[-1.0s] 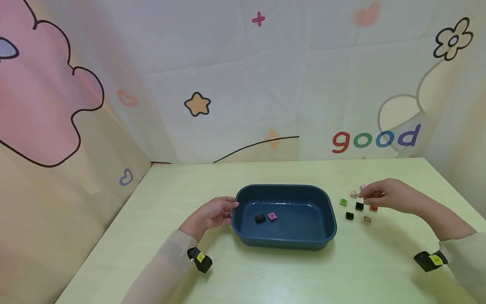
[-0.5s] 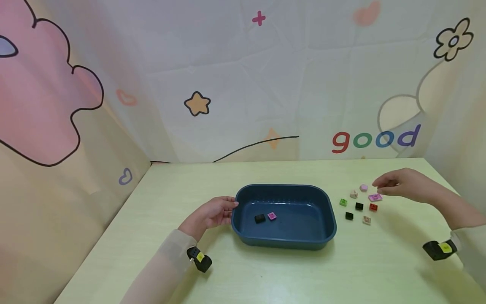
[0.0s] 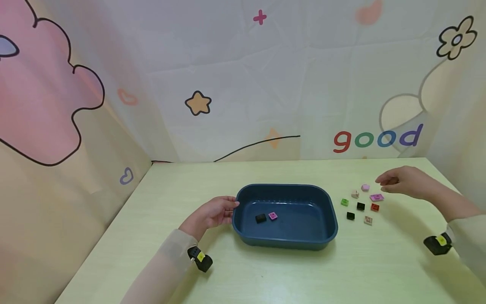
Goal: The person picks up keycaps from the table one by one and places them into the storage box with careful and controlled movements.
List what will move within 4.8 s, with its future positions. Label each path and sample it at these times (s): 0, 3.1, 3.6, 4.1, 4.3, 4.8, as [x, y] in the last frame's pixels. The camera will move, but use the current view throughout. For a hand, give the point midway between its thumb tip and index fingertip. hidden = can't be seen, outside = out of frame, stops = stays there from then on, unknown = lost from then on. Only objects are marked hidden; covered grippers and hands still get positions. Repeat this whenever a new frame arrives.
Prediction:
wide pink keycap: [377, 198] hidden [385, 186] [385, 177] [383, 173] [379, 164]

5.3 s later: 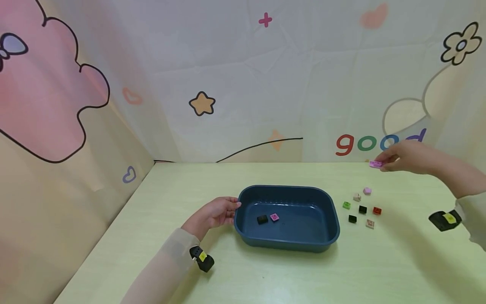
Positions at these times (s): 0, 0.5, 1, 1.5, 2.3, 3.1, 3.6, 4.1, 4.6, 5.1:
wide pink keycap: [375, 164] [367, 166] [357, 167] [340, 171] [314, 177] [292, 187] [282, 194] [272, 199] [264, 201] [261, 204]
right hand: [372, 168] [363, 169] [355, 170] [338, 173] [313, 179] [292, 186] [282, 193] [273, 197] [266, 199] [263, 202]

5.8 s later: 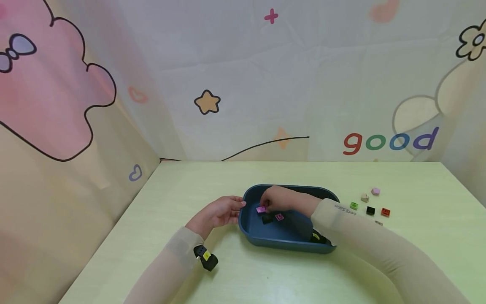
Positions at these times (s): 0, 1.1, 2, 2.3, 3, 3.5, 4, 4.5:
right hand: [264, 206] [264, 205] [284, 189] [299, 186] [333, 188] [359, 188] [372, 192] [378, 193]

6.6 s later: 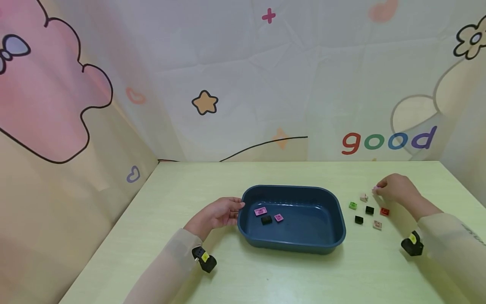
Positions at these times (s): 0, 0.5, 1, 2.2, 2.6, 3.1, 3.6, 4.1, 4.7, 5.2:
small light pink keycap: hidden hidden [385, 175] [358, 167] [347, 168] [333, 170] [318, 174] [295, 176] [275, 191] [261, 204]

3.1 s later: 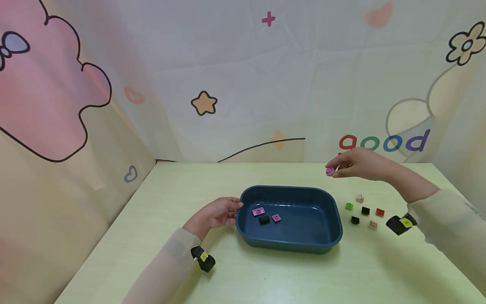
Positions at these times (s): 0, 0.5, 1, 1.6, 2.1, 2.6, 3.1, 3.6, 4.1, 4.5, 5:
small light pink keycap: [330, 171] [315, 174] [293, 177] [273, 191] [259, 204] [255, 215] [253, 221] [253, 226] [253, 229] stops
right hand: [326, 172] [312, 174] [292, 178] [274, 189] [260, 201] [256, 210] [254, 217] [254, 222] [254, 225] [253, 225] [256, 215]

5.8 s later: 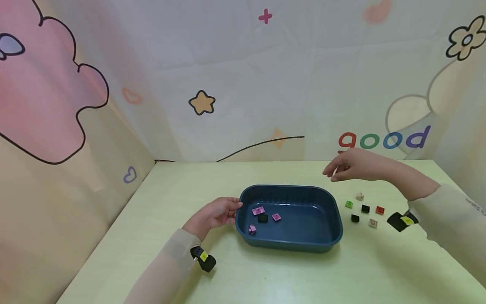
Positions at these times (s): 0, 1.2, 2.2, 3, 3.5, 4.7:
red keycap: [380, 209] [380, 209] [380, 209] [379, 208] [379, 208] [384, 196]
right hand: [324, 178] [385, 196] [378, 206] [374, 206] [374, 207] [378, 196]

